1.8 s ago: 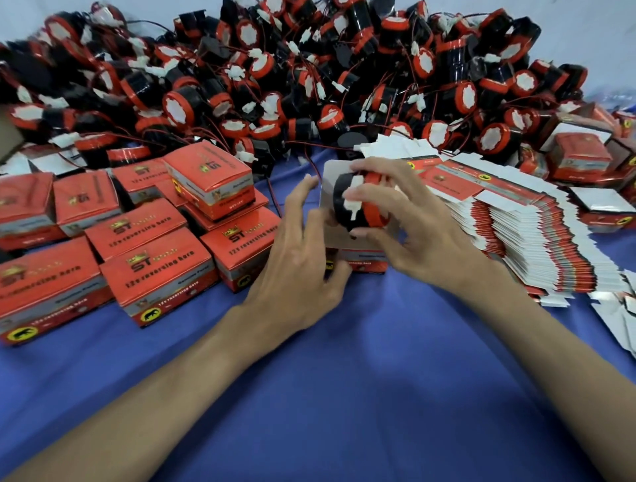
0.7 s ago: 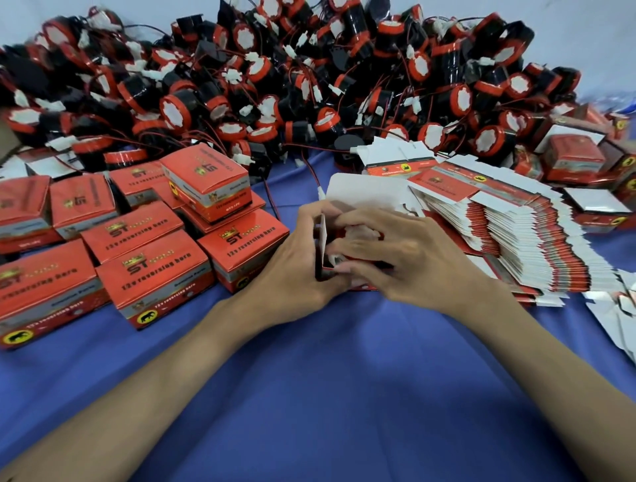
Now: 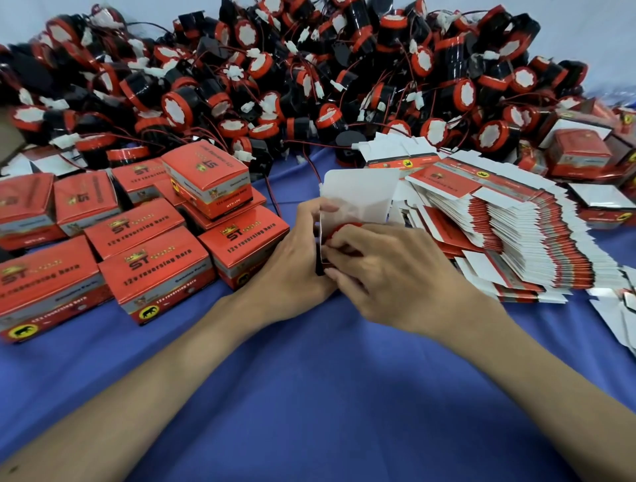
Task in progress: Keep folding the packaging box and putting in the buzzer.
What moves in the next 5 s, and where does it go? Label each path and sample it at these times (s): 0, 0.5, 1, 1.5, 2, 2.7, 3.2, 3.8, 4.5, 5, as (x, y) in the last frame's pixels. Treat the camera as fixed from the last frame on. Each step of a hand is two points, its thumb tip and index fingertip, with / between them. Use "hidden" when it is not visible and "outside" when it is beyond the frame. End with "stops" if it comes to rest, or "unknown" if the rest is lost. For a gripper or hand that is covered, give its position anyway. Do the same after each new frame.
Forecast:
red cardboard horn box: (356, 231) (356, 228) (357, 230) (354, 229) (355, 235) (356, 244) (353, 249) (353, 254) stops
left hand: (343, 272)/(340, 213) (348, 269)/(339, 207) (359, 269)/(343, 209) (362, 268)/(344, 208) (362, 270)/(347, 212) (356, 240)/(359, 219) (347, 240)/(350, 219) (357, 242)/(344, 227) (343, 245)/(350, 216) (341, 243)/(348, 218)
right hand: (329, 260)/(330, 261) (335, 249)/(339, 257) (340, 246)/(338, 247) (346, 253)/(336, 252) (342, 256)/(338, 258) (392, 203)/(406, 238) (367, 234)/(363, 234) (390, 202)/(373, 194) (366, 249)/(357, 213) (367, 247)/(356, 219)

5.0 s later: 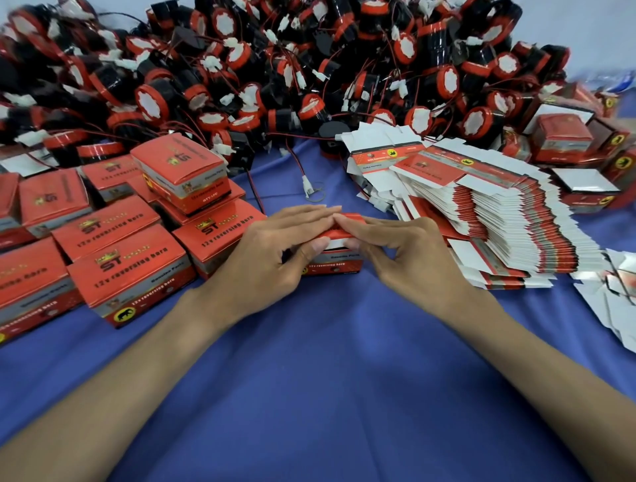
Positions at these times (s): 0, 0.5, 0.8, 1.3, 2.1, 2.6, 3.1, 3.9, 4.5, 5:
red cardboard horn box: (334, 246) (337, 246) (341, 247) (343, 246) (337, 241) (331, 242) (324, 234) (317, 224) (255, 196) (239, 203)
red cardboard horn box: (442, 168) (442, 168) (442, 168) (442, 168) (442, 168) (442, 168) (442, 168) (442, 168) (432, 173) (315, 223)
left hand: (324, 235)/(331, 209) (327, 236)/(334, 211) (327, 242)/(333, 216) (331, 253)/(335, 225) (333, 245)/(332, 235) (328, 241)/(328, 241) (330, 234)/(329, 238) (320, 242)/(323, 214) (283, 219)/(292, 195) (346, 252)/(282, 168)
right hand: (351, 238)/(339, 211) (348, 237)/(357, 227) (352, 245)/(350, 230) (353, 247)/(350, 229) (355, 241)/(350, 238) (356, 233)/(353, 238) (354, 228)/(348, 233) (421, 200)/(442, 159) (447, 175)/(449, 186) (334, 251)/(323, 228)

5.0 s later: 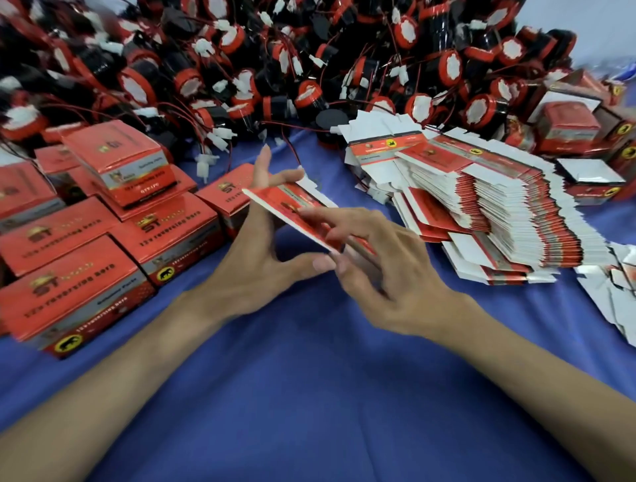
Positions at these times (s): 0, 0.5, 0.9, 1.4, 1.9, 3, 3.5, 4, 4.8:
red cardboard horn box: (310, 217) (306, 212) (297, 208) (294, 206) (328, 212) (295, 234) (314, 252) (329, 259) (325, 270)
left hand: (343, 248)/(277, 158) (325, 244)/(286, 161) (304, 224)/(284, 162) (307, 216)/(281, 174) (296, 221)/(312, 170) (250, 183)/(261, 180) (288, 187)/(298, 192) (305, 212)/(304, 210) (296, 199)/(304, 206)
right hand: (330, 246)/(319, 222) (310, 272)/(294, 211) (323, 246)/(297, 211) (331, 239)/(306, 206) (354, 240)/(327, 169) (379, 205)/(360, 172) (309, 242)/(308, 199) (335, 226)/(343, 164) (348, 209)/(338, 195)

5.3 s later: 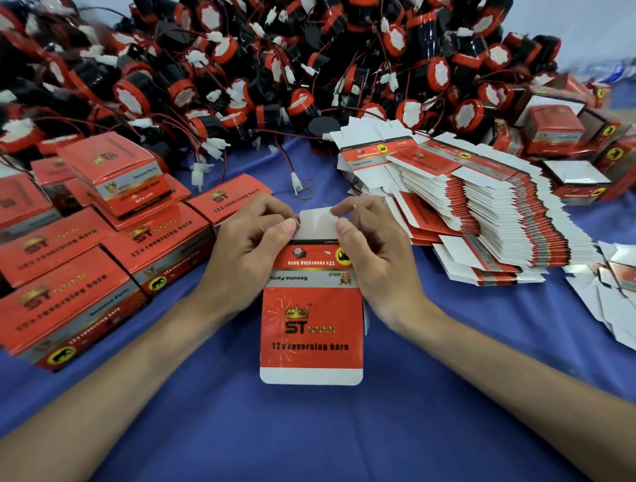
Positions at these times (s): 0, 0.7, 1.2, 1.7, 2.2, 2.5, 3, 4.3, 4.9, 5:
red cardboard horn box: (313, 283) (321, 272) (317, 267) (317, 268) (315, 273) (318, 270) (315, 276) (322, 271) stops
left hand: (293, 216)/(298, 250) (312, 218)/(302, 225) (311, 215)/(302, 199) (308, 214)/(307, 204) (307, 218)/(312, 210) (308, 213)/(308, 205) (304, 214)/(309, 219) (305, 214)/(315, 225) (306, 215)/(304, 227) (309, 214)/(305, 231)
right hand: (341, 216)/(352, 248) (341, 210)/(328, 213) (327, 214)/(329, 189) (326, 217)/(336, 183) (328, 221)/(323, 187) (332, 216)/(340, 177) (328, 224)/(321, 188) (328, 218)/(323, 217) (326, 218)/(328, 215) (325, 218)/(327, 224)

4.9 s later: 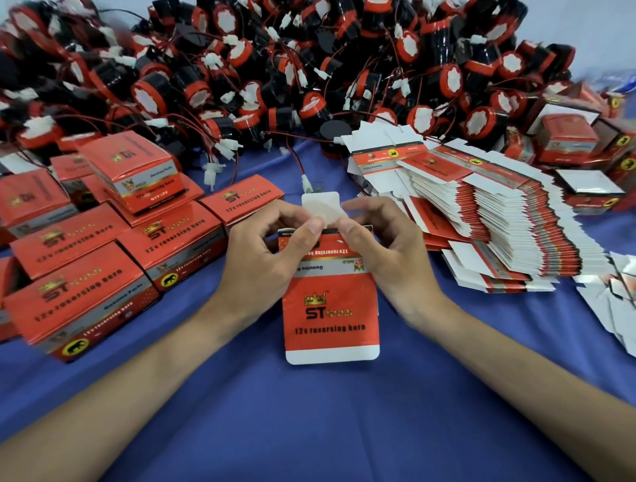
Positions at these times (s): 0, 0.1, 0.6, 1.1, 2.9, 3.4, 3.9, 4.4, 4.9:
red cardboard horn box: (329, 274) (328, 274) (327, 276) (328, 272) (280, 238) (305, 230) (301, 231) (300, 218) (315, 210)
black and red buzzer: (281, 119) (281, 119) (281, 119) (281, 119) (281, 119) (281, 119) (287, 129) (329, 182) (373, 237)
left hand: (317, 217)/(314, 228) (320, 216)/(316, 232) (317, 215)/(304, 214) (322, 213)/(320, 224) unknown
right hand: (336, 220)/(338, 217) (335, 219)/(337, 226) (331, 220)/(333, 211) (325, 232)/(330, 221) (287, 318)/(300, 204) (355, 154)/(317, 211) (327, 185)/(333, 197) (439, 135)/(410, 168) (404, 168)/(398, 202)

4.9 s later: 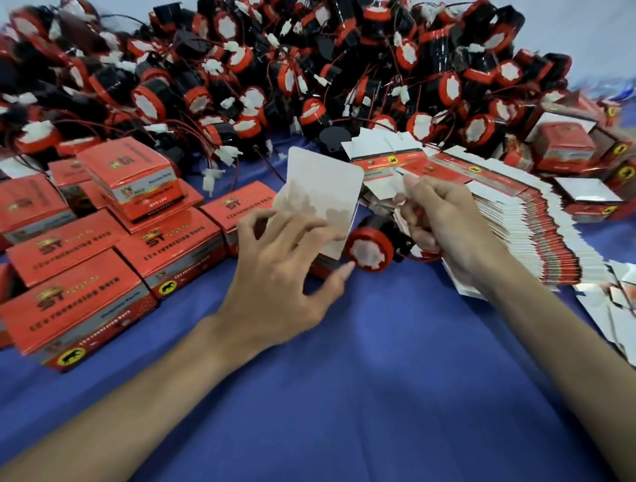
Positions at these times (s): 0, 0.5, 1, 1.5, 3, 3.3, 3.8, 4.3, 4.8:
red cardboard horn box: (316, 219) (305, 210) (318, 193) (318, 193) (318, 193) (318, 193) (318, 193) (318, 193) (311, 231)
black and red buzzer: (374, 244) (374, 248) (339, 249) (302, 223) (340, 260) (336, 260) (333, 254) (329, 242) (307, 159)
left hand: (344, 251)/(332, 235) (314, 245)/(328, 216) (364, 266)/(327, 206) (333, 237)/(289, 193) (346, 270)/(341, 213) (344, 272)/(323, 214) (346, 267)/(315, 199) (335, 254)/(301, 191) (285, 185)/(279, 154)
right hand: (404, 176)/(399, 210) (347, 253)/(379, 236) (359, 198)/(362, 261) (368, 202)/(394, 145) (298, 273)/(328, 177) (297, 276)/(316, 185) (294, 271)/(303, 188) (304, 263)/(308, 198) (292, 185)/(286, 132)

